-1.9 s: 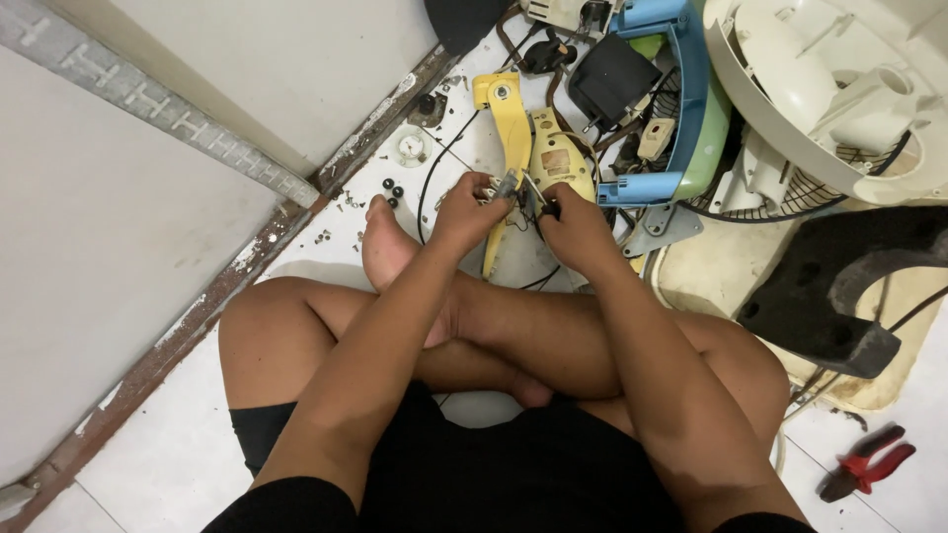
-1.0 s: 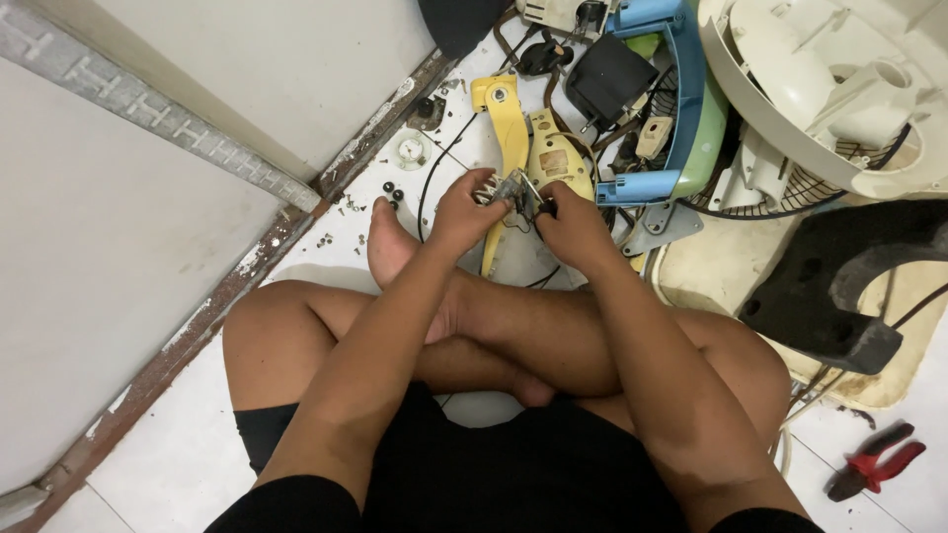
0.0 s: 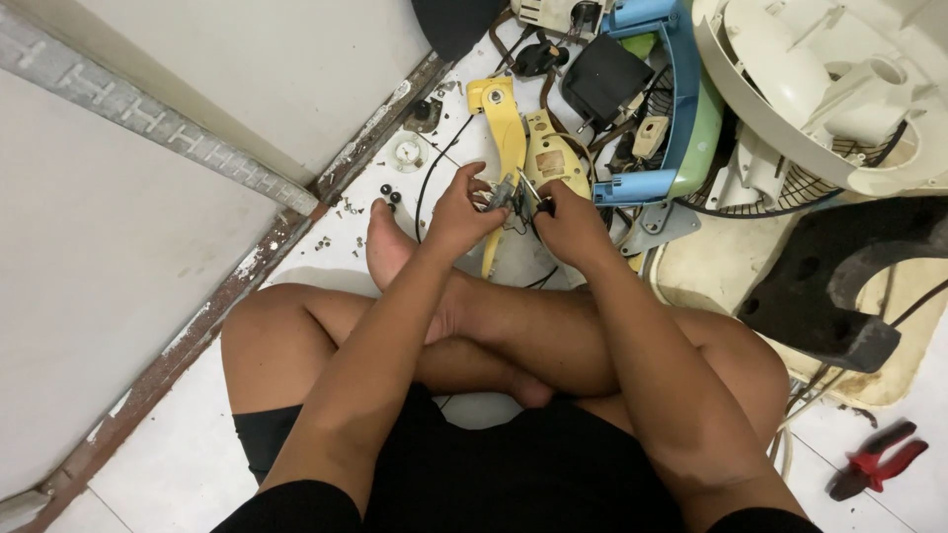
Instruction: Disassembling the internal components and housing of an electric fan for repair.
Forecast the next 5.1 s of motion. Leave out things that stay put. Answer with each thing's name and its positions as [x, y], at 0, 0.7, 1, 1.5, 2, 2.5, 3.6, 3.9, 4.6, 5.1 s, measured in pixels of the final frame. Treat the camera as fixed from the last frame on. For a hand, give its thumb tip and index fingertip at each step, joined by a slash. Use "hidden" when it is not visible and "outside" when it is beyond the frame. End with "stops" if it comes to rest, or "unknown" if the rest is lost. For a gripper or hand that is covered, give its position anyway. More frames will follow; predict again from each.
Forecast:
left hand: [505, 215]/[480, 166] [500, 216]/[481, 180] [497, 215]/[478, 174] [497, 213]/[479, 178] [500, 208]/[467, 181] [509, 210]/[478, 183] [498, 210]/[477, 182] [502, 196]/[481, 187] [505, 200]/[488, 194] [503, 202]/[487, 196]

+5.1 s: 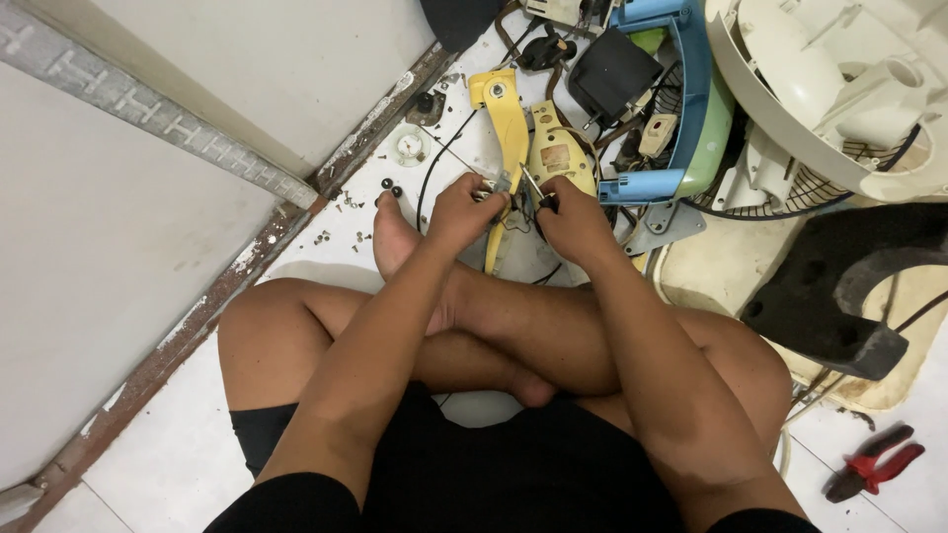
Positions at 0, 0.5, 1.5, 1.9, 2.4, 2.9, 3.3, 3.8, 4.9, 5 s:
left hand: [506, 196]/[489, 190] [507, 197]/[490, 180] [509, 199]/[490, 172] [500, 212]/[489, 173] [498, 207]/[489, 176] [505, 209]/[492, 180] [508, 210]/[496, 182] [508, 207]/[491, 180] [510, 201]/[488, 168] [509, 203]/[488, 170]

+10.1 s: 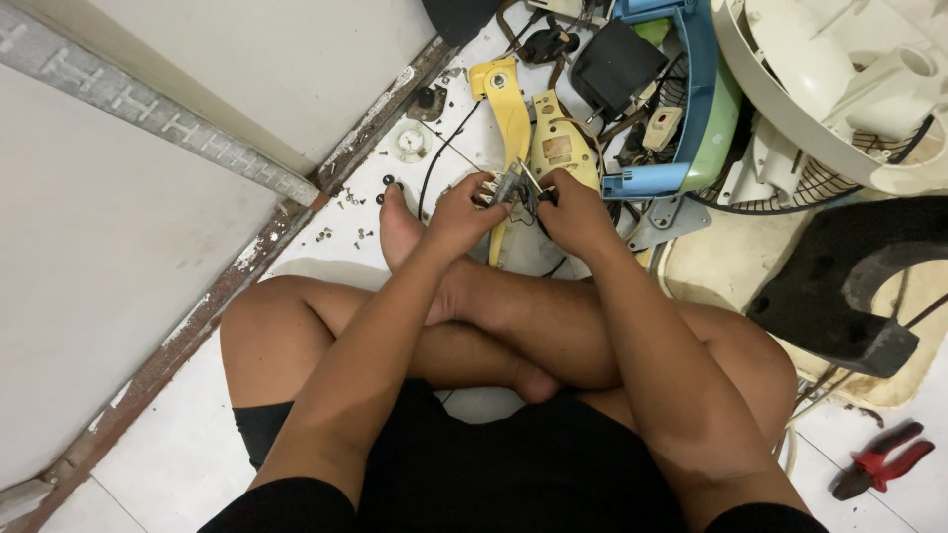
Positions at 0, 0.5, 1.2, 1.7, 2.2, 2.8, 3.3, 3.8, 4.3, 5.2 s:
left hand: [507, 208]/[489, 180] [504, 207]/[486, 177] [508, 210]/[485, 171] [505, 212]/[486, 169] [505, 207]/[480, 167] [501, 210]/[489, 161] [498, 205]/[483, 165] [503, 207]/[486, 169] stops
right hand: [547, 204]/[543, 186] [545, 204]/[541, 187] [552, 201]/[548, 182] [552, 200]/[548, 165] [543, 197]/[541, 177] [545, 193]/[543, 190] [545, 193]/[550, 183] [531, 203]/[538, 191] [542, 202]/[548, 200] [540, 203]/[546, 199]

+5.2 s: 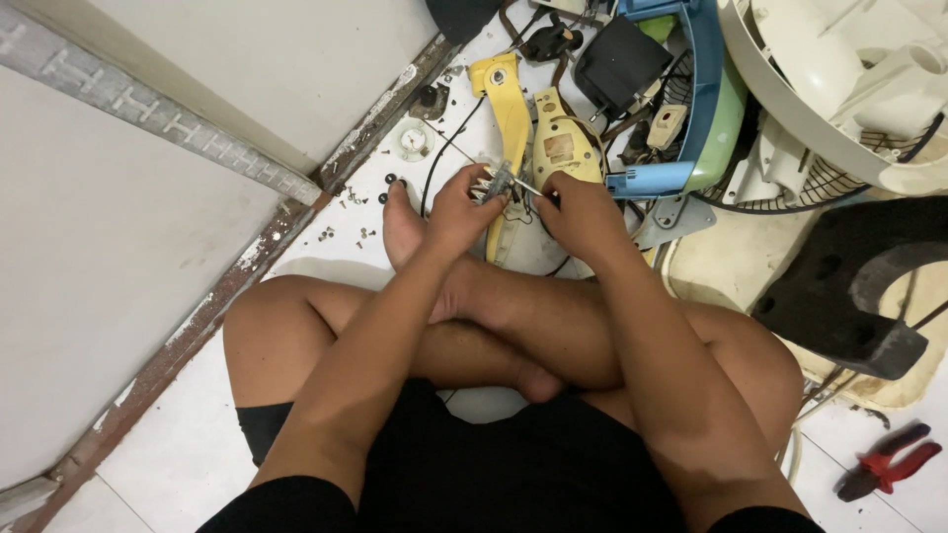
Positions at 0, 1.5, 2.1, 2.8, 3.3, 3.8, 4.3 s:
left hand: [503, 199]/[486, 170] [504, 196]/[499, 160] [504, 197]/[498, 161] [504, 199]/[500, 162] [503, 197]/[479, 154] [500, 196]/[477, 157] [503, 196]/[463, 144]

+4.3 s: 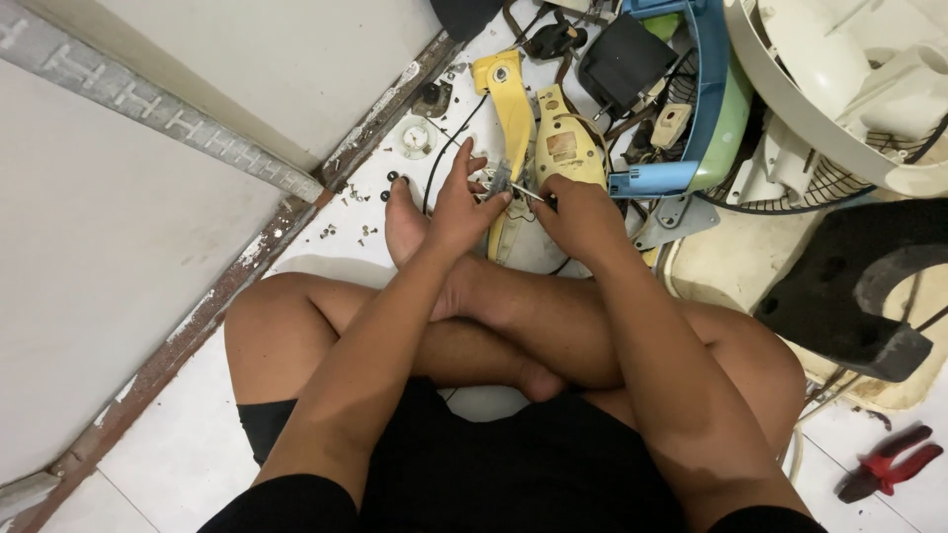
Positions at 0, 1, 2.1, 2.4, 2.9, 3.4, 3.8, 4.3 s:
left hand: [506, 193]/[466, 141] [507, 194]/[478, 157] [508, 197]/[483, 158] [501, 203]/[475, 151] [499, 198]/[472, 147] [497, 200]/[469, 152] [498, 201]/[476, 154] [502, 191]/[482, 162]
right hand: [539, 203]/[545, 198] [539, 200]/[549, 194] [542, 197]/[551, 193] [545, 195]/[555, 193] [549, 186]/[560, 185] stops

